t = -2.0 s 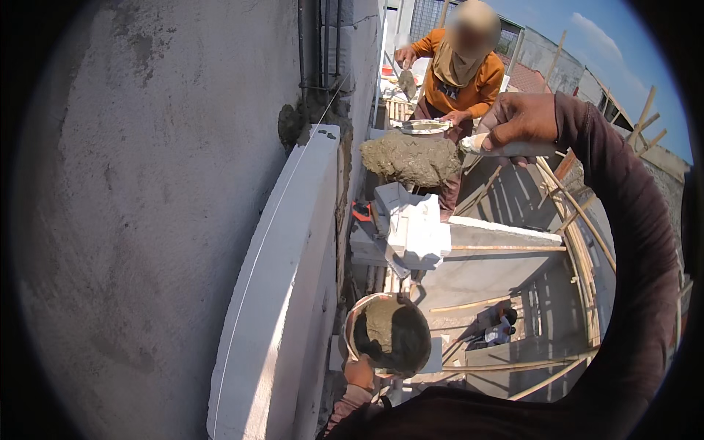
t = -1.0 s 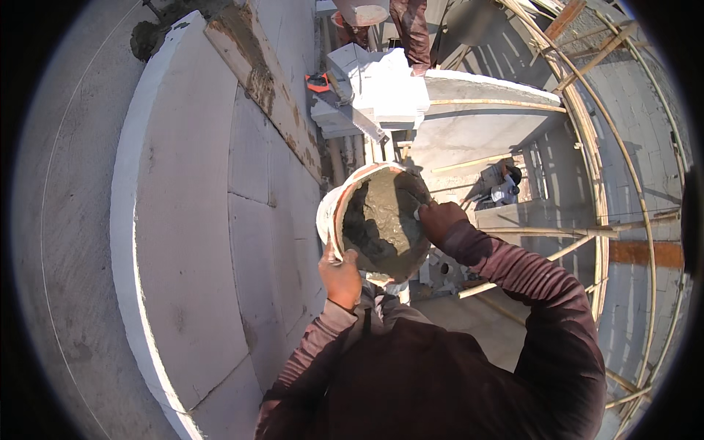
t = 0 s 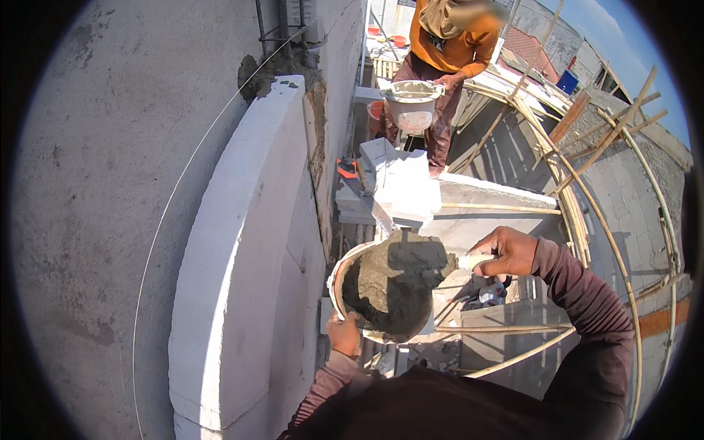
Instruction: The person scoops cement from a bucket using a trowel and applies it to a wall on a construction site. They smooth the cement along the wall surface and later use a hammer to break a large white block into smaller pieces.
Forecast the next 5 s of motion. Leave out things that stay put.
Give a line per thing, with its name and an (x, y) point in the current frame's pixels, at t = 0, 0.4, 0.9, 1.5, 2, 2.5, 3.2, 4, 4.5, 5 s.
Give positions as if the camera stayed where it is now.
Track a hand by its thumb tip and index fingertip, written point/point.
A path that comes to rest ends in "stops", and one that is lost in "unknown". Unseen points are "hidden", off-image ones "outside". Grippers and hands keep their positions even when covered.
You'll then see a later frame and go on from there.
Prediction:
trowel with white handle: (440, 262) (331, 43) (431, 187) (433, 299) (391, 323) (434, 251) (374, 50) (406, 308) (427, 307) (388, 306)
white bucket of cement: (381, 293) (381, 286) (376, 293) (395, 302) (396, 306) (378, 280) (382, 284) (397, 300) (406, 302) (389, 293)
left hand: (353, 314)/(352, 311) (356, 310)/(354, 304) (351, 316)/(348, 307) (365, 325)/(364, 315) (363, 334)/(363, 330) (352, 305)/(351, 302) (354, 308)/(353, 305) (364, 318)/(364, 316) (380, 325)/(373, 294) (354, 324)/(354, 315)
right hand: (479, 272)/(473, 265) (354, 33)/(372, 44) (486, 211)/(483, 212) (441, 310)/(443, 299) (404, 334)/(399, 322) (466, 258)/(456, 249) (411, 37)/(432, 56) (418, 321)/(415, 308) (436, 315)/(439, 310) (402, 317)/(397, 308)

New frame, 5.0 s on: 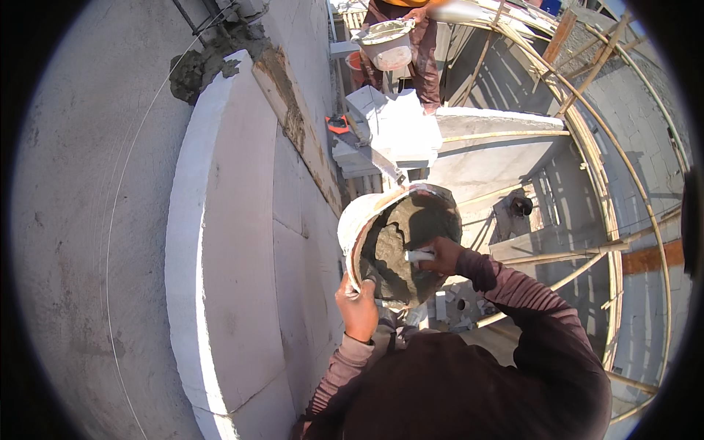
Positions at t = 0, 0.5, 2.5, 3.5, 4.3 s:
trowel with white handle: (404, 256) (420, 171) (454, 250) (418, 96) (284, 42)
white bucket of cement: (399, 243) (378, 229) (434, 236) (388, 210) (401, 220)
left hand: (368, 283)/(367, 274) (356, 259)/(353, 250) (408, 271)/(398, 238) (365, 244)/(360, 232) (375, 246)/(370, 236)
right hand: (420, 266)/(414, 257) (471, 172)/(470, 174) (463, 256)/(463, 249) (479, 88)/(472, 108) (310, 41)/(307, 55)

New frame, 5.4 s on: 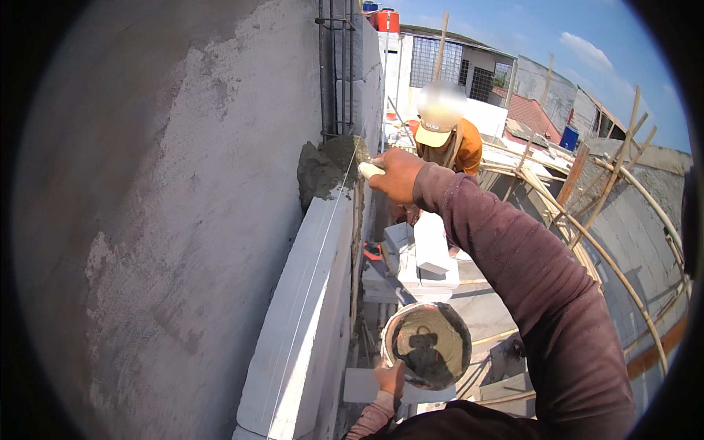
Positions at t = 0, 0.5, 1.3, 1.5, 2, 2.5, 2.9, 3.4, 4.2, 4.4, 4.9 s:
trowel with white handle: (356, 161) (357, 157) (373, 199) (368, 172) (378, 171) (450, 253) (454, 353) (475, 353) (459, 327) (464, 280) (384, 171)
white bucket of cement: (427, 346) (430, 351) (423, 354) (421, 358) (414, 361) (417, 356) (443, 355) (457, 356) (425, 331) (421, 332) (432, 335)
left hand: (401, 361)/(398, 357) (406, 365)/(400, 355) (399, 367)/(397, 366) (398, 373)/(394, 367) (389, 376)/(386, 368) (390, 371)/(388, 365) (410, 368)/(411, 360) (432, 373)/(433, 359) (399, 355)/(395, 344) (396, 354)/(392, 345) (404, 354)/(401, 344)
right hand: (373, 183)/(377, 181) (373, 168)/(386, 177) (417, 230)/(398, 200) (403, 200)/(390, 173) (405, 201)/(395, 173) (470, 287)/(463, 281) (456, 370)/(457, 355) (468, 371)/(470, 367) (488, 332)/(479, 338) (504, 289)/(488, 293) (390, 181)/(383, 185)

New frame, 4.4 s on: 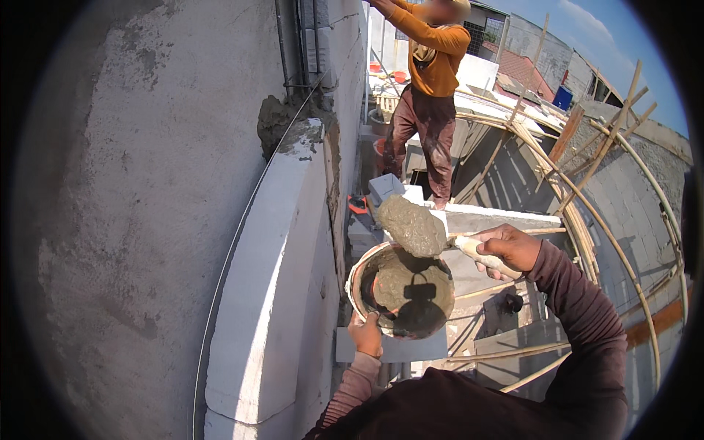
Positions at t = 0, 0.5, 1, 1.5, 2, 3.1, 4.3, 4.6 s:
trowel with white handle: (438, 236) (335, 121) (456, 298) (440, 312) (445, 316) (443, 288) (471, 290) (481, 318)
white bucket of cement: (400, 290) (412, 293) (420, 300) (433, 311) (438, 308) (420, 278) (423, 292) (454, 306)
left hand: (375, 315)/(371, 305) (384, 314)/(380, 304) (389, 319)/(387, 310) (401, 322)/(401, 313) (411, 317)/(407, 299) (389, 302)/(385, 291) (391, 308)/(390, 297) (420, 313)/(419, 302)
right hand: (483, 248)/(466, 252) (342, 131)/(337, 135) (469, 316)/(462, 307) (450, 333)/(446, 317) (447, 332)/(447, 319) (465, 302)/(454, 299) (487, 312)/(481, 304) (482, 333)/(486, 327)

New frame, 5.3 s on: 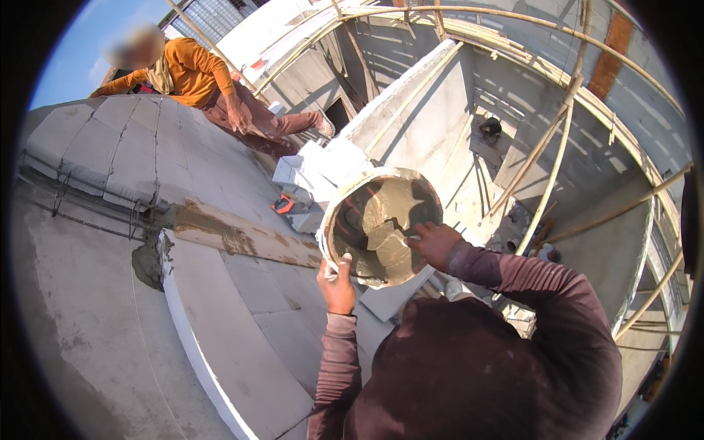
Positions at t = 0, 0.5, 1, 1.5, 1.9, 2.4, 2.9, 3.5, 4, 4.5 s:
trowel with white handle: (403, 236) (407, 213) (399, 238) (368, 217) (188, 235) (152, 224) (153, 257) (152, 254) (154, 250) (161, 227)
white bucket of cement: (381, 227) (378, 230) (385, 222) (352, 225) (357, 247) (364, 250) (377, 248) (379, 252) stops
left hand: (347, 257)/(344, 249) (357, 261)/(349, 250) (354, 260)/(339, 243) (342, 263)/(336, 256) (352, 276)/(346, 273) (357, 277)/(354, 275) (368, 277)/(367, 276) (370, 280)/(368, 279) stops
right hand: (428, 254)/(410, 241) (421, 226)/(415, 209) (413, 239)/(408, 241) (399, 215)/(388, 218) (204, 221)/(207, 226) (174, 226)/(164, 215) (166, 262)/(166, 249) (179, 252)/(167, 244) (173, 242)/(163, 237) (159, 207)/(170, 213)

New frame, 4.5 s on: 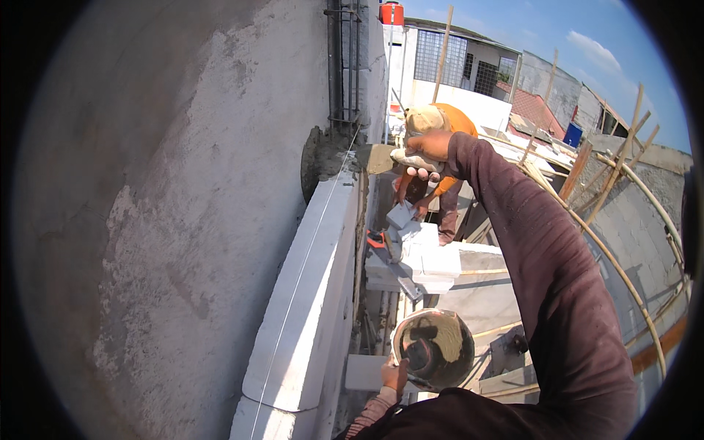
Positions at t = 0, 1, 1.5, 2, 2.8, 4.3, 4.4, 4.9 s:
trowel with white handle: (385, 157) (343, 134) (353, 143) (372, 156) (361, 138) (392, 198) (394, 197) (389, 203)
white bucket of cement: (433, 349) (433, 356) (442, 353) (430, 356) (427, 354) (422, 356) (421, 357) (415, 357)
left hand: (407, 359)/(404, 358) (409, 364)/(406, 362) (419, 361)/(415, 357) (405, 367)/(401, 364) (402, 364)/(397, 365) (397, 366)/(394, 363) stops
right hand: (407, 149)/(405, 162) (355, 164)/(357, 156) (377, 165)/(379, 159) (407, 144)/(400, 154) (387, 155)/(386, 143) (425, 223)/(419, 210) (425, 222)/(418, 212) (419, 234)/(412, 224)

